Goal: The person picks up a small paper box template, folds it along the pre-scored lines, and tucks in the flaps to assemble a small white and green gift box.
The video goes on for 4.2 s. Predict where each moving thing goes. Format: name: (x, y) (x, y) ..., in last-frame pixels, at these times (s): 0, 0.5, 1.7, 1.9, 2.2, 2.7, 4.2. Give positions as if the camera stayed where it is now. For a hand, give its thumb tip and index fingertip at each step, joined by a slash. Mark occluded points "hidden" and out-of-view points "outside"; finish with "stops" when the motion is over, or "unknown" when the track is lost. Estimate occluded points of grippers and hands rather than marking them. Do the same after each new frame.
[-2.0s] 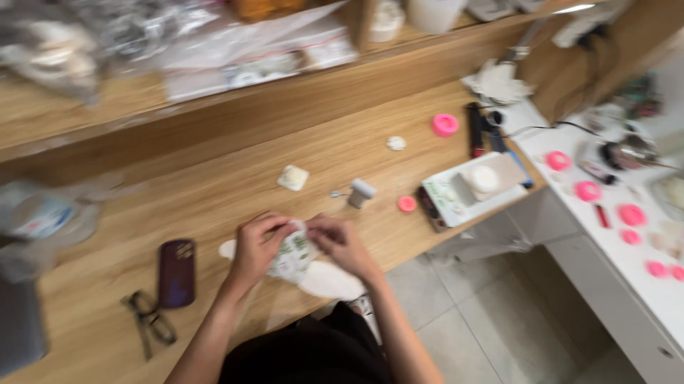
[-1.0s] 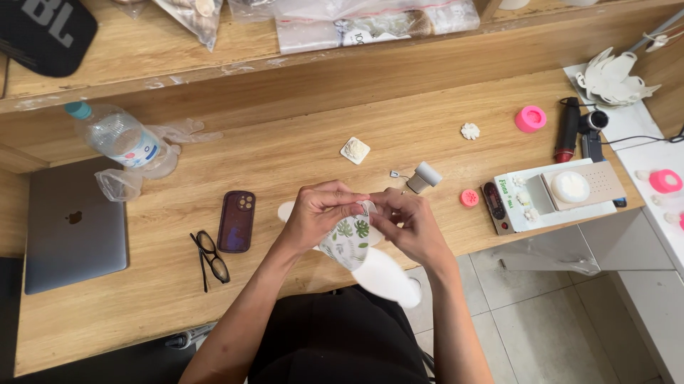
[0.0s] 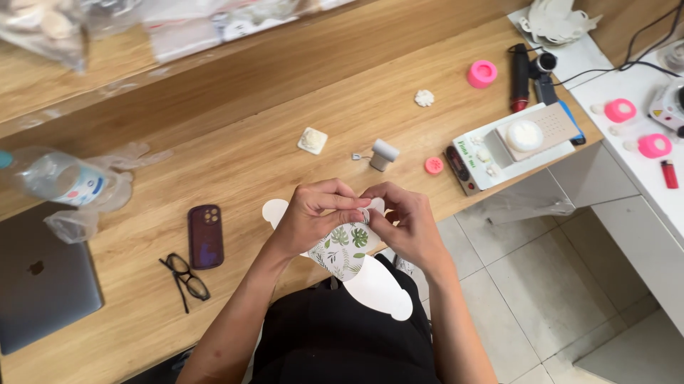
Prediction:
white and green leaf-print paper box template: (344, 250) (443, 216) (606, 190) (645, 198) outside (617, 228) (604, 216)
left hand: (362, 217)/(369, 203) (454, 190)/(464, 179) (622, 163)/(608, 170) (658, 175)/(644, 184) outside (599, 227)/(602, 227) (589, 223)/(591, 225)
right hand: (370, 212)/(366, 199) (473, 189)/(466, 184) (607, 177)/(630, 171) (649, 184)/(661, 179) (681, 192)/outside (621, 205)/(618, 209) (559, 195)/(544, 204)

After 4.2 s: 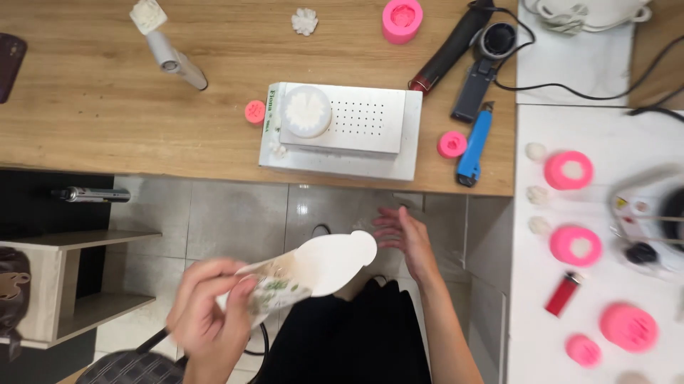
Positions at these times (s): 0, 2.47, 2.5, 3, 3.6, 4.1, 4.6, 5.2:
white and green leaf-print paper box template: (289, 279) (232, 318) (233, 318) (241, 309) (279, 230) (334, 222) (325, 229) (144, 94)
small clear printed plastic packet: hidden (209, 326) (210, 326) (222, 313) (272, 224) hidden hidden hidden
left hand: (248, 279)/(238, 283) (143, 320)/(146, 321) (145, 317)/(148, 319) (166, 305)/(172, 310) (247, 221)/(241, 227) (314, 207)/(305, 201) (297, 232)/(281, 212) (106, 78)/(97, 67)
right hand: (395, 218)/(380, 219) (394, 231)/(402, 211) (395, 231)/(402, 211) (392, 219)/(396, 213) (403, 228)/(400, 211) (347, 241)/(359, 211) (348, 229)/(364, 194) (187, 103)/(252, 61)

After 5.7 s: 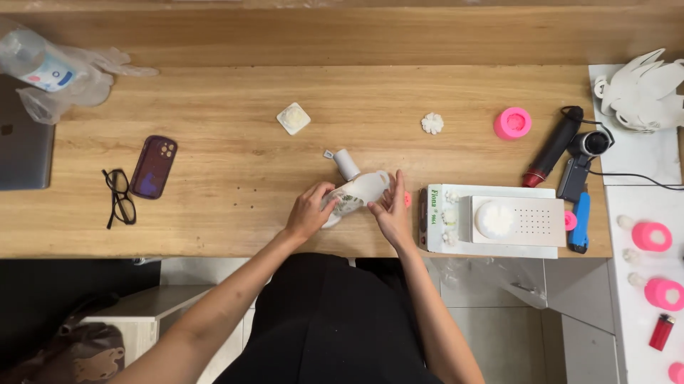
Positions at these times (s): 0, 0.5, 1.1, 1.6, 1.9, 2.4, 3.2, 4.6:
white and green leaf-print paper box template: (355, 194) (353, 201) (337, 205) (339, 208) (332, 215) (331, 222) (338, 215) (336, 218)
small clear printed plastic packet: hidden (342, 203) (335, 208) (329, 212) (325, 214) (323, 219) (322, 216) (312, 209)
left hand: (339, 198)/(332, 189) (349, 221)/(343, 196) (327, 215)/(335, 207) (335, 225)/(331, 194) (323, 197)/(326, 189) (325, 201)/(331, 194) (320, 205)/(319, 197) (358, 193)/(358, 191)
right hand: (372, 202)/(403, 173) (347, 224)/(368, 202) (371, 216)/(385, 194) (356, 210)/(358, 196) (347, 210)/(343, 199) (338, 205)/(337, 201) (373, 208)/(386, 193) (371, 194)/(367, 195)

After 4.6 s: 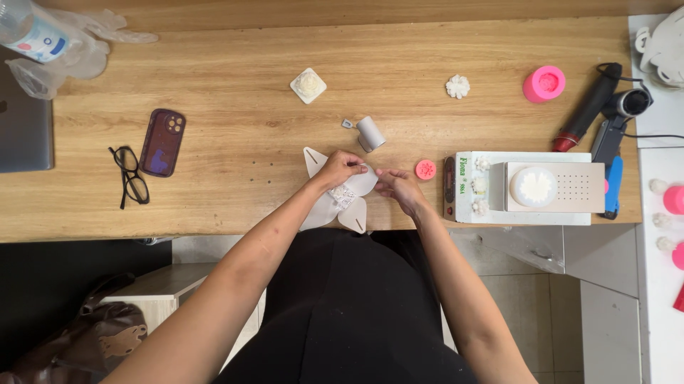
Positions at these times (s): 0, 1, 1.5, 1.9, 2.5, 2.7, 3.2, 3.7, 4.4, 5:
white and green leaf-print paper box template: (342, 195) (338, 195) (338, 185) (339, 187) (340, 189) (339, 189) (340, 178) (340, 176) (345, 174) (355, 174)
left hand: (367, 169)/(365, 167) (303, 190)/(295, 189) (301, 217)/(283, 212) (303, 212)/(289, 207) (296, 220)/(298, 226) (295, 218)/(296, 219) (304, 205)/(309, 204) (303, 202)/(302, 207) (305, 193)/(310, 196) (325, 187)/(332, 186)
right hand: (380, 170)/(376, 172) (384, 173)/(386, 165) (326, 215)/(317, 206) (327, 215)/(317, 198) (333, 220)/(319, 207) (330, 222)/(321, 207) (311, 206)/(314, 198) (336, 194)/(334, 192) (351, 197)/(356, 173) (329, 197)/(333, 182)

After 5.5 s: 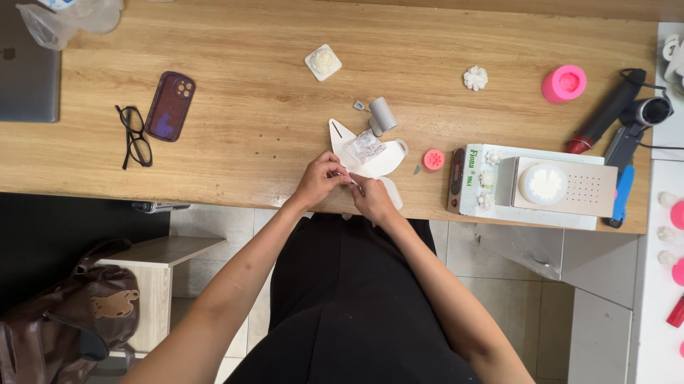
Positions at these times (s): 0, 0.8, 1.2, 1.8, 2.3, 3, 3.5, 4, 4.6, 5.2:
white and green leaf-print paper box template: (367, 161) (378, 176) (378, 176) (377, 179) (379, 183) (381, 181) (392, 182) (398, 183) (396, 180) (389, 186)
small clear printed plastic packet: (366, 147) (360, 175) (373, 175) (376, 180) (379, 181) (384, 180) (398, 188) hidden hidden hidden
left hand: (350, 181)/(347, 179) (353, 173)/(349, 157) (358, 176)/(352, 155) (355, 177)/(347, 165) (360, 184)/(373, 167) (374, 187)/(375, 164) (367, 161)/(362, 145) (387, 176)/(390, 165) (381, 180)/(385, 158) (377, 195)/(385, 169)
right hand: (355, 188)/(350, 174) (360, 182)/(363, 177) (377, 178)/(382, 176) (378, 181)/(397, 171) (400, 191)/(427, 171) (377, 185)/(390, 167) (407, 191)/(409, 173) (402, 193)/(419, 163) (401, 198)/(408, 172) (389, 186)/(396, 178)

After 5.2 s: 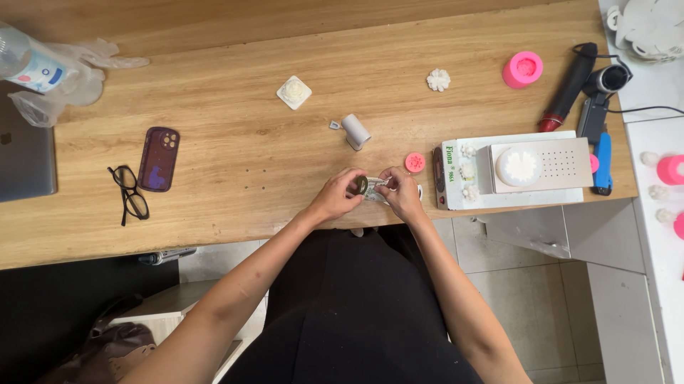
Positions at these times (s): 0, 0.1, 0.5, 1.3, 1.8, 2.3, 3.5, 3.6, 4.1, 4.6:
white and green leaf-print paper box template: (375, 189) (374, 188) (383, 187) (375, 188) (371, 188) (364, 185) (365, 201) (364, 199) (375, 182) (401, 163)
small clear printed plastic packet: hidden hidden hidden hidden hidden hidden (368, 188) (366, 185) (379, 167) (405, 150)
left hand: (364, 198)/(368, 173) (369, 197)/(373, 172) (377, 184)/(373, 180) (370, 185)/(367, 175) (368, 183)/(365, 171) (357, 160)/(358, 168) (361, 176)/(368, 162) (359, 173)/(365, 160) (374, 150)/(377, 131) (400, 121)/(409, 89)
right hand: (376, 189)/(382, 180) (376, 189)/(381, 179) (381, 191)/(391, 171) (396, 185)/(406, 171) (392, 182)/(397, 176) (375, 189)/(365, 178) (381, 174)/(376, 167) (378, 172)/(373, 164) (393, 147)/(386, 141) (425, 117)/(421, 104)

